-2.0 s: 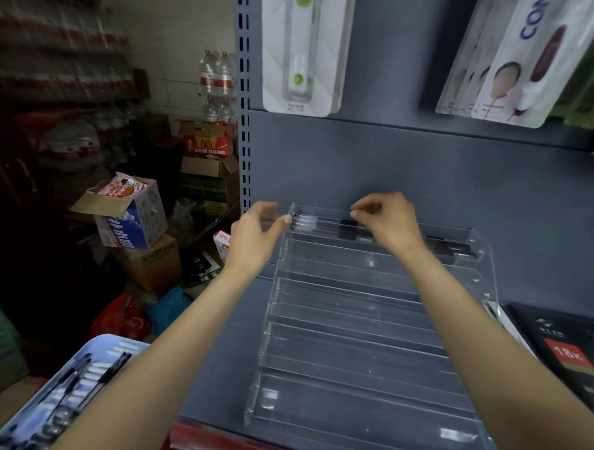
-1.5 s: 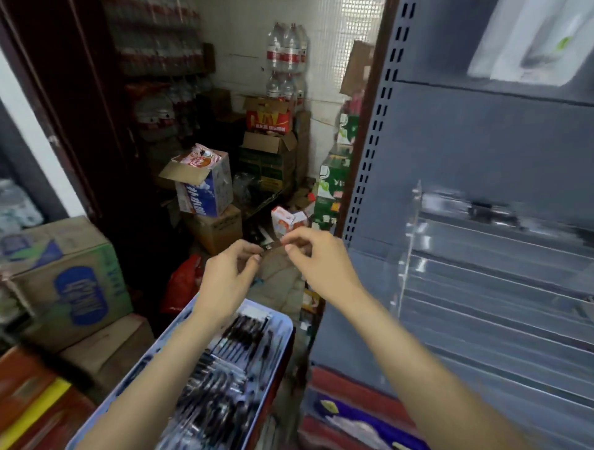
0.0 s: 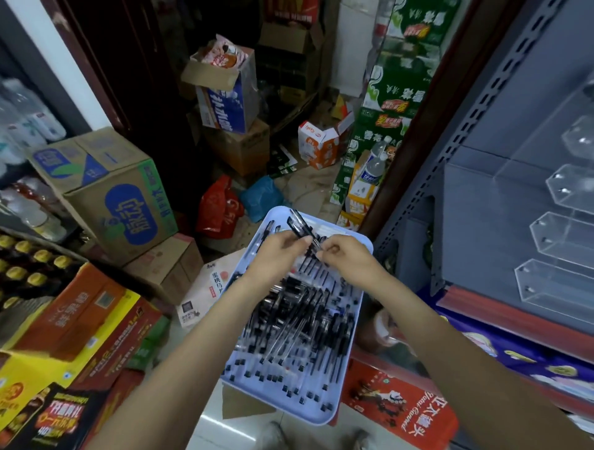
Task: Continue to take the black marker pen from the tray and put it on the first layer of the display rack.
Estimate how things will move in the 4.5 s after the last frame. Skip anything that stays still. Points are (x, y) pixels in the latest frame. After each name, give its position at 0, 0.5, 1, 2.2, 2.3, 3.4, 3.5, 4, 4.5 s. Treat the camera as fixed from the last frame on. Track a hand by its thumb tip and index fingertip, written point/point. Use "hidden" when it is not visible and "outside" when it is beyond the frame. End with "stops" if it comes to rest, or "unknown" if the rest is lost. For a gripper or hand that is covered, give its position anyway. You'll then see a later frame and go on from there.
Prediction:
black marker pen: (307, 229) (549, 131) outside outside outside hidden hidden hidden hidden
black marker pen: (301, 235) (519, 140) outside outside outside outside outside outside hidden
left hand: (308, 238)/(312, 246) (535, 142)/(530, 135) outside outside outside outside outside outside (544, 159)/(543, 159)
right hand: (319, 252)/(325, 263) (593, 128)/outside outside outside outside outside outside outside outside

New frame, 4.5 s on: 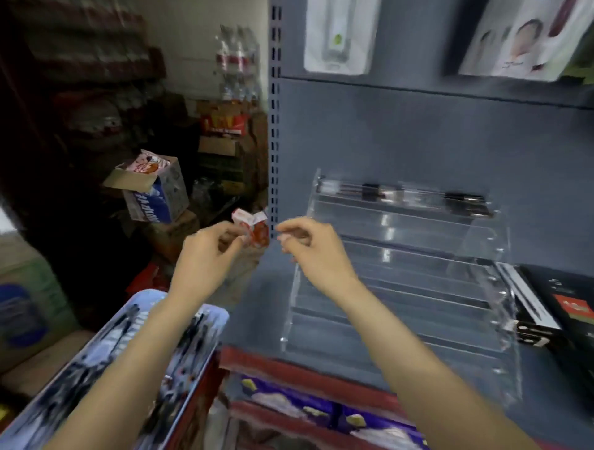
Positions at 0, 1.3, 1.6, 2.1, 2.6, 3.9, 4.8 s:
black marker pen: hidden (141, 394) (131, 402) (151, 319) (373, 197) (449, 196) hidden
black marker pen: hidden hidden hidden (130, 332) (319, 198) (430, 175) (453, 197)
left hand: (243, 236)/(247, 235) (101, 402)/(110, 363) (96, 394)/(107, 361) (140, 336)/(131, 351) (320, 203)/(311, 205) (436, 195)/(428, 188) (451, 196)/(452, 190)
right hand: (283, 236)/(272, 231) (134, 377)/(153, 364) (134, 374)/(151, 360) (153, 308)/(162, 303) (419, 194)/(430, 200) (481, 206)/(490, 189) (481, 208)/(490, 191)

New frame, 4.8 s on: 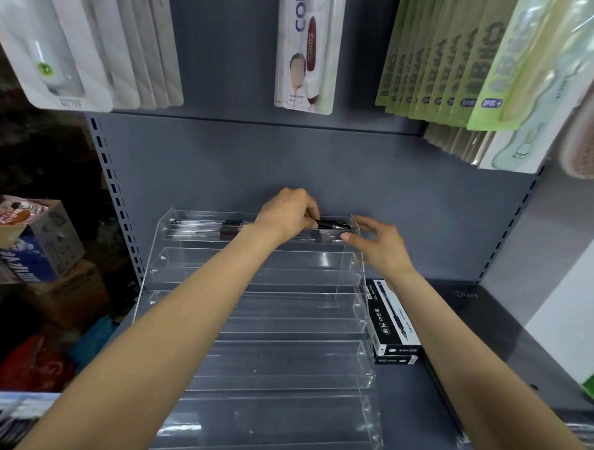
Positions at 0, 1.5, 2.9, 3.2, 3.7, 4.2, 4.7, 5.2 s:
black marker pen: hidden hidden outside outside (192, 277) (311, 227) (311, 227) hidden
black marker pen: hidden hidden outside outside (108, 279) (255, 211) (263, 208) (287, 217)
left hand: (315, 223)/(317, 217) outside outside outside (133, 293)/(124, 298) (268, 219)/(265, 223) (277, 216)/(274, 219) (295, 218)/(288, 224)
right hand: (341, 233)/(351, 214) outside outside outside (205, 272)/(204, 270) (348, 239)/(366, 220) (352, 241)/(353, 224) (354, 240)/(353, 226)

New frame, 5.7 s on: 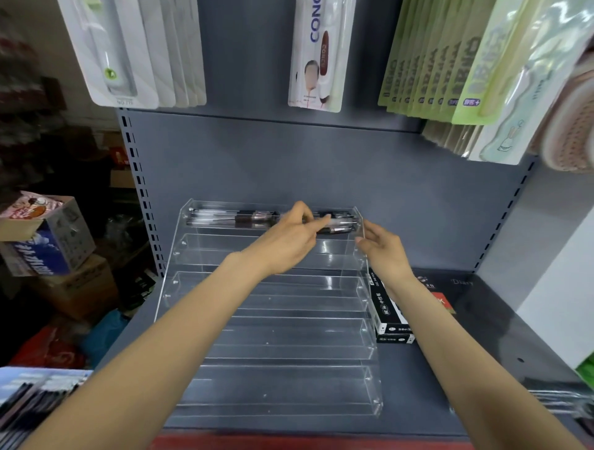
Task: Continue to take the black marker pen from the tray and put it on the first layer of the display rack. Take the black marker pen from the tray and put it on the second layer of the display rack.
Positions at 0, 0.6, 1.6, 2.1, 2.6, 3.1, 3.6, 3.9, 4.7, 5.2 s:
black marker pen: (314, 223) (326, 249) (322, 252) (303, 254) stops
black marker pen: hidden hidden hidden hidden hidden hidden outside outside outside (2, 354)
left hand: (321, 232)/(327, 223) (324, 242)/(324, 238) (304, 246)/(298, 241) (270, 246)/(270, 236) outside outside outside outside outside (7, 333)/(6, 347)
right hand: (356, 240)/(358, 219) (360, 249)/(356, 224) (361, 250)/(360, 227) (313, 252)/(305, 235) outside outside outside outside outside (30, 374)/(37, 364)

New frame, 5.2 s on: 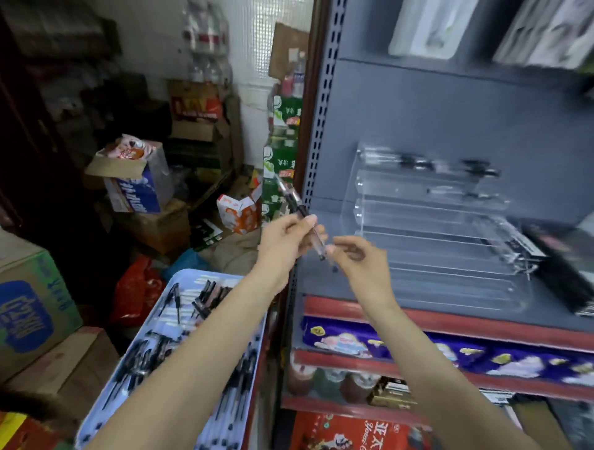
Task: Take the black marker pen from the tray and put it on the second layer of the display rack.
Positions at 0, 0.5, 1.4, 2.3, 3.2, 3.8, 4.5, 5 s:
black marker pen: (311, 230) (490, 202) (508, 191) (508, 191) (508, 191) (508, 191) hidden hidden
black marker pen: (297, 206) (473, 191) (456, 174) (449, 174) (462, 190) (474, 192) (474, 194) hidden
left hand: (313, 217)/(318, 225) (487, 192)/(476, 204) (460, 183)/(454, 186) (452, 180)/(436, 194) (458, 185)/(456, 188) (459, 187)/(447, 195) (448, 187)/(441, 189) (409, 207)/(409, 205)
right hand: (328, 245)/(329, 239) (512, 198)/(515, 196) (505, 203)/(504, 186) (506, 206)/(506, 185) (506, 205)/(506, 187) (505, 204)/(503, 187) (505, 205)/(505, 186) (441, 210)/(433, 207)

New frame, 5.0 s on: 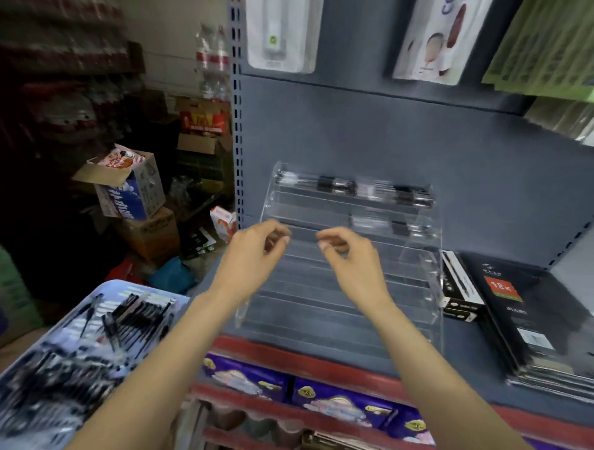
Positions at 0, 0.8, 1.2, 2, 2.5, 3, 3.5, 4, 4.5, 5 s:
black marker pen: hidden hidden (125, 405) (126, 421) (146, 431) (142, 380) (322, 249) (400, 222) stops
black marker pen: hidden hidden hidden hidden (108, 389) (102, 339) (262, 233) (361, 201) (365, 208) (385, 208)
left hand: (285, 237)/(289, 235) (43, 399)/(61, 366) (45, 415)/(67, 374) (91, 423)/(91, 423) (112, 414)/(100, 410) (105, 338)/(102, 346) (280, 248)/(280, 247) (364, 206)/(362, 207) (378, 217)/(356, 223) (384, 208)/(392, 197)
right hand: (322, 243)/(313, 238) (118, 394)/(136, 378) (114, 395)/(137, 396) (131, 396)/(125, 398) (141, 406)/(144, 402) (137, 363)/(142, 358) (320, 249)/(325, 248) (430, 232)/(443, 217) (426, 236)/(432, 214) (427, 237)/(432, 219)

